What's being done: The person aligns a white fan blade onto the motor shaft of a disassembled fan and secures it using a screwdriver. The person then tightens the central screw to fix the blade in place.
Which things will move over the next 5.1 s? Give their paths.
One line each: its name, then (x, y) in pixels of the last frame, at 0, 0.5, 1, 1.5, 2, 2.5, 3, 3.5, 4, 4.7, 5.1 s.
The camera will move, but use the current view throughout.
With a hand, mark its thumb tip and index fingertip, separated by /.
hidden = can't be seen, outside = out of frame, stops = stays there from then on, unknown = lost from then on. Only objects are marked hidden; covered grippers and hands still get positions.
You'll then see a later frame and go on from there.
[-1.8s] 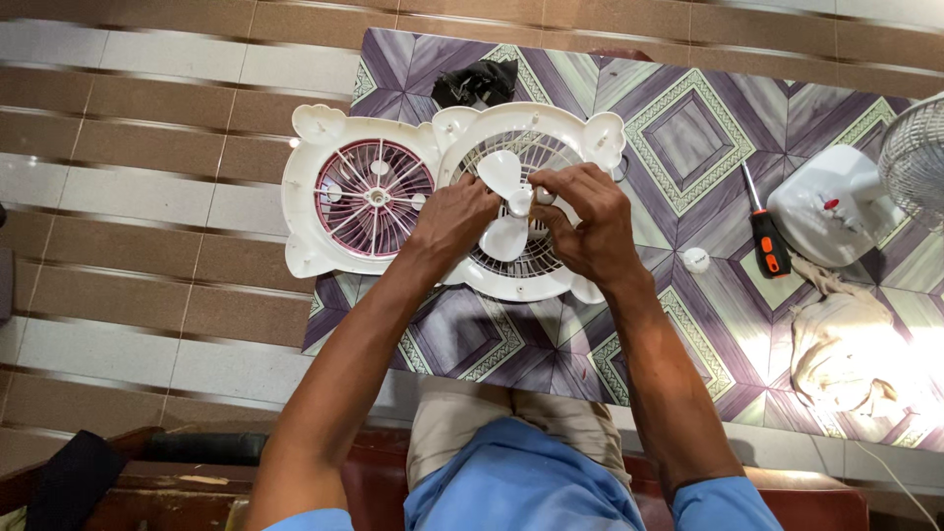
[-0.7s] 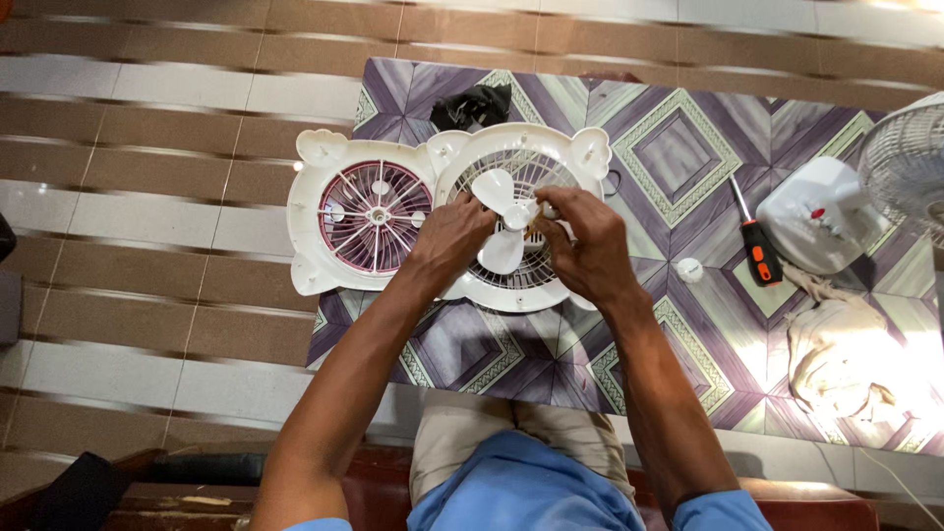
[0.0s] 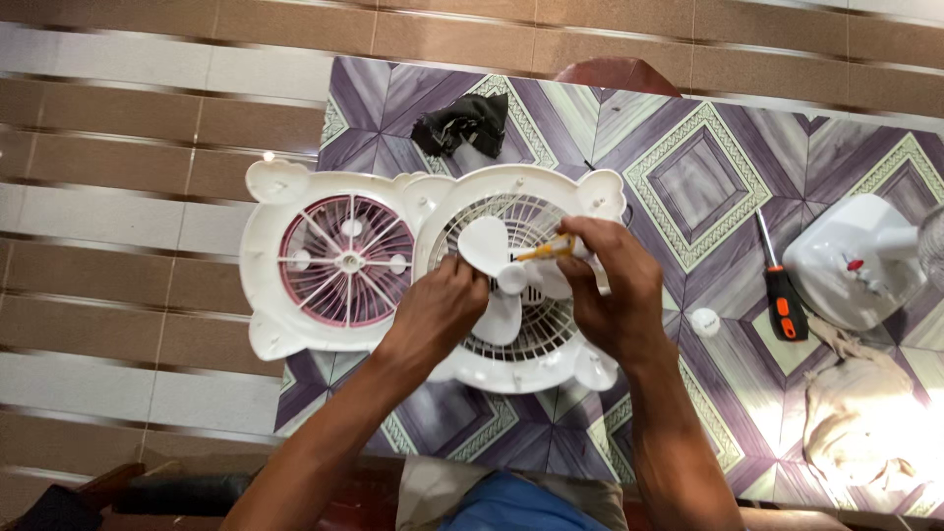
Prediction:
white fan housing with three-blade propeller: (515, 279) (512, 290) (508, 286) (511, 283) (513, 287) (510, 315) (507, 289) (523, 301) (514, 289) (511, 277) (509, 258)
yellow screwdriver: (555, 248) (549, 259) (549, 253) (543, 250) (539, 258) (540, 289) (543, 290) (561, 290) (563, 269) (533, 242) (513, 205)
left hand: (459, 295)/(464, 289) (457, 323)/(460, 315) (468, 327)/(463, 317) (474, 323)/(467, 314) (471, 326)/(469, 318) (450, 299)/(456, 278) (425, 274)/(413, 248) (445, 293)/(426, 259) (440, 282)/(423, 250) (432, 260)/(427, 235) (436, 233)/(423, 202)
right hand: (562, 253)/(569, 222) (557, 278)/(566, 240) (559, 272)/(571, 234) (553, 266)/(558, 225) (535, 276)/(547, 232) (541, 291)/(538, 262) (528, 303)/(549, 279) (551, 301)/(569, 281) (540, 274)/(575, 269) (522, 258)/(513, 214) (489, 213)/(490, 167)

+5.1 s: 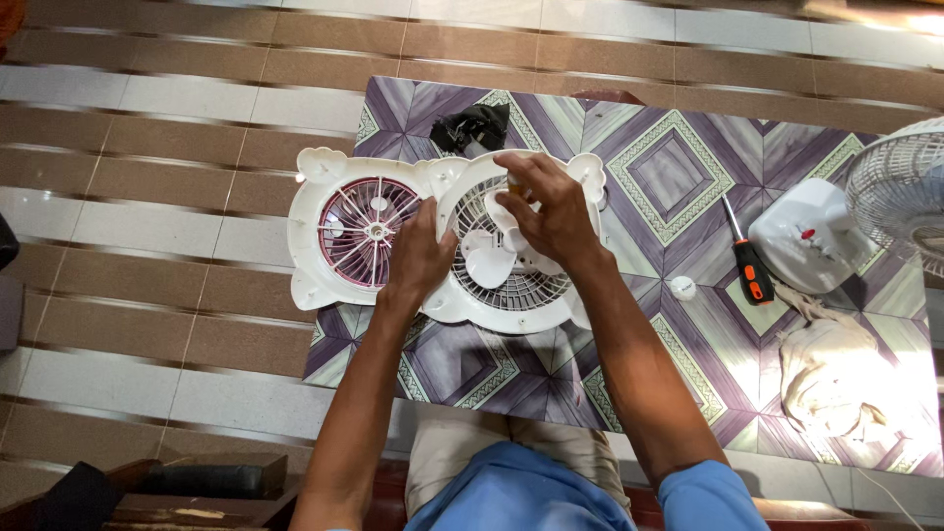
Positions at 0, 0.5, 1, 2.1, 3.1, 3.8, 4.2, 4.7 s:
left hand: (451, 231)/(440, 205) (469, 225)/(506, 193) (473, 237)/(491, 217) (459, 238)/(454, 220) (463, 233)/(468, 218) (471, 245)/(479, 249) stops
right hand: (498, 199)/(498, 158) (498, 191)/(500, 149) (509, 185)/(503, 146) (508, 192)/(524, 165) (506, 187)/(522, 151) (509, 204)/(499, 159) stops

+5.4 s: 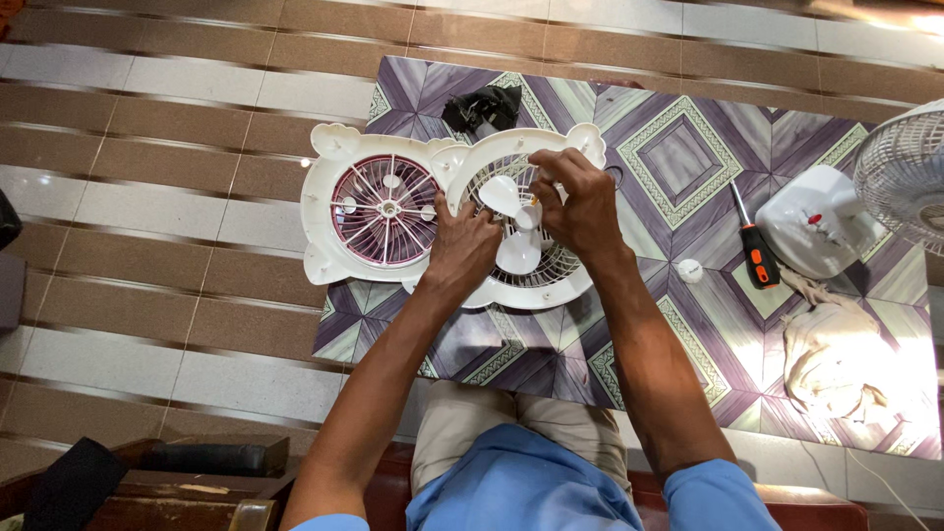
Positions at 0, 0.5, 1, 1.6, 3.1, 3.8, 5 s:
white fan housing with three-blade propeller: (525, 218) (525, 221) (525, 223) (525, 219) (534, 223) (540, 227) (542, 232)
yellow screwdriver: (538, 186) (543, 180) (538, 183) (541, 178) (615, 207) (550, 250) (708, 271)
left hand: (489, 236)/(490, 243) (486, 241)/(489, 247) (489, 243)/(491, 246) (491, 244)/(491, 252) (533, 259)/(533, 244) (509, 317)/(481, 281) (535, 337)/(520, 310)
right hand: (534, 182)/(530, 158) (541, 183)/(535, 149) (540, 184)/(531, 143) (539, 177)/(535, 147) (619, 207)/(632, 175) (556, 257)/(561, 223) (721, 267)/(748, 251)

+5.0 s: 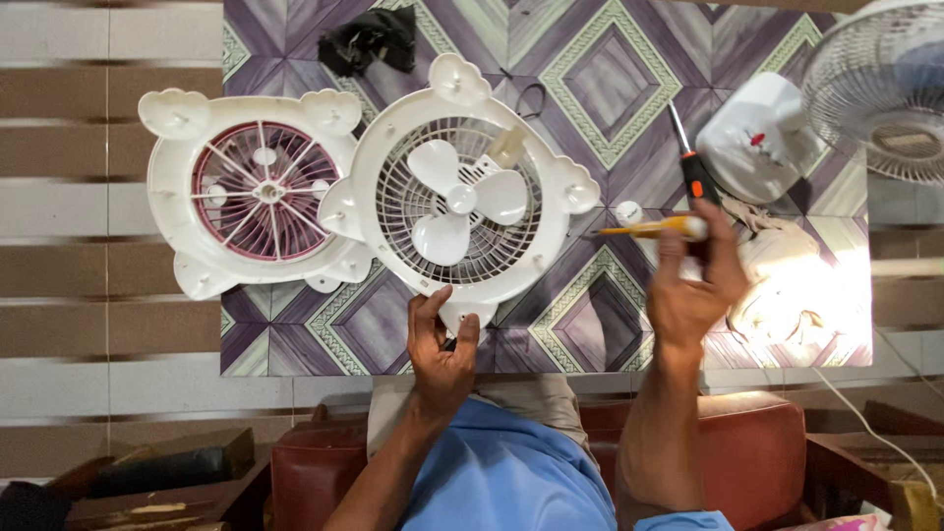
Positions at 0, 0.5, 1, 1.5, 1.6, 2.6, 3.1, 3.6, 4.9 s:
yellow screwdriver: (653, 229) (623, 225) (608, 220) (602, 220) (604, 222) (631, 248) (654, 247) (566, 254) (536, 258)
left hand: (471, 316)/(449, 289) (467, 311)/(435, 286) (462, 316)/(441, 297) (442, 319)/(420, 297) (441, 318)/(421, 297) (550, 254)/(547, 234) (561, 251)/(557, 247) (493, 261)/(488, 256) (464, 274)/(463, 265)
right hand: (668, 223)/(698, 202) (634, 223)/(660, 197) (616, 219)/(640, 192) (606, 217)/(630, 191) (612, 220)/(637, 193) (654, 252)/(696, 222) (678, 249)/(715, 221) (590, 258)/(621, 216) (557, 254)/(589, 211)

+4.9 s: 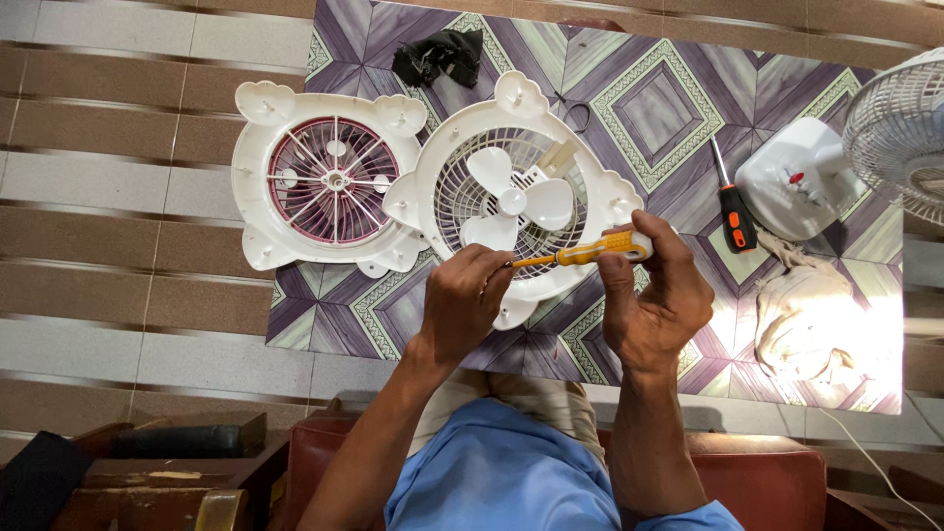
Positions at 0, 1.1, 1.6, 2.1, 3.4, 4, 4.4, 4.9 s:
yellow screwdriver: (587, 252) (574, 247) (567, 251) (552, 224) (535, 188) (511, 215) (506, 215) (501, 218)
left hand: (510, 266)/(509, 258) (494, 266)/(491, 263) (492, 266)/(485, 268) (494, 248)/(490, 247) (533, 288)/(515, 257) (537, 324)/(528, 303) (539, 327)/(532, 307) (504, 306)/(504, 298)
right hand: (608, 250)/(642, 214) (579, 252)/(627, 201) (571, 257)/(612, 207) (548, 226)/(588, 175) (530, 194)/(553, 143) (511, 225)/(514, 181) (507, 227)/(505, 183) (505, 226)/(503, 184)

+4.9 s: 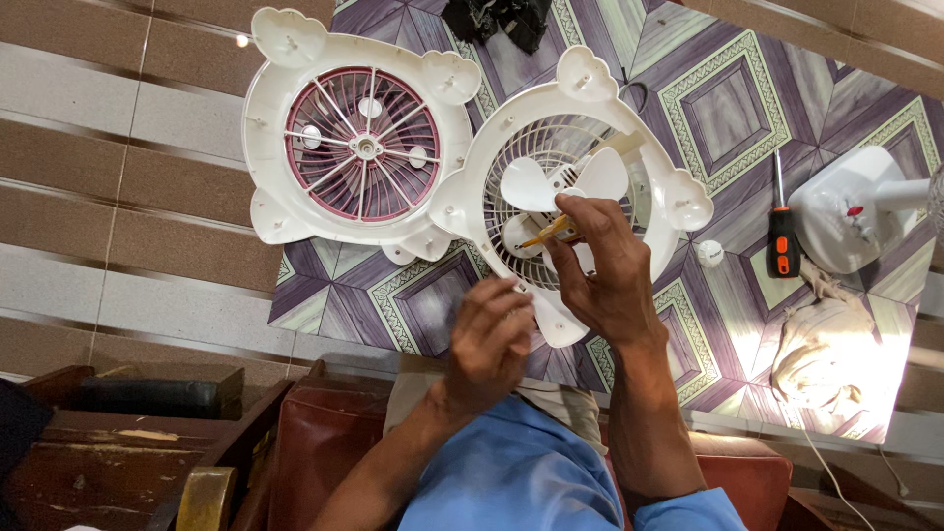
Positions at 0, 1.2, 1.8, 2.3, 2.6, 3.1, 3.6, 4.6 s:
yellow screwdriver: (550, 230) (540, 223) (542, 224) (531, 244) (529, 244) (530, 259) (528, 253) (520, 247)
left hand: (529, 320)/(532, 312) (538, 232)/(534, 211) (529, 247)/(535, 221) (534, 247)/(540, 216) (526, 246)/(528, 225) (522, 250)/(532, 228) (519, 251)/(528, 227) (512, 245)/(522, 220)
right hand: (549, 237)/(563, 195) (530, 239)/(535, 191) (513, 237)/(546, 214) (524, 263)/(535, 235) (516, 268)/(528, 235) (521, 271)/(528, 234) (520, 265)/(538, 241) (516, 257)/(516, 220)

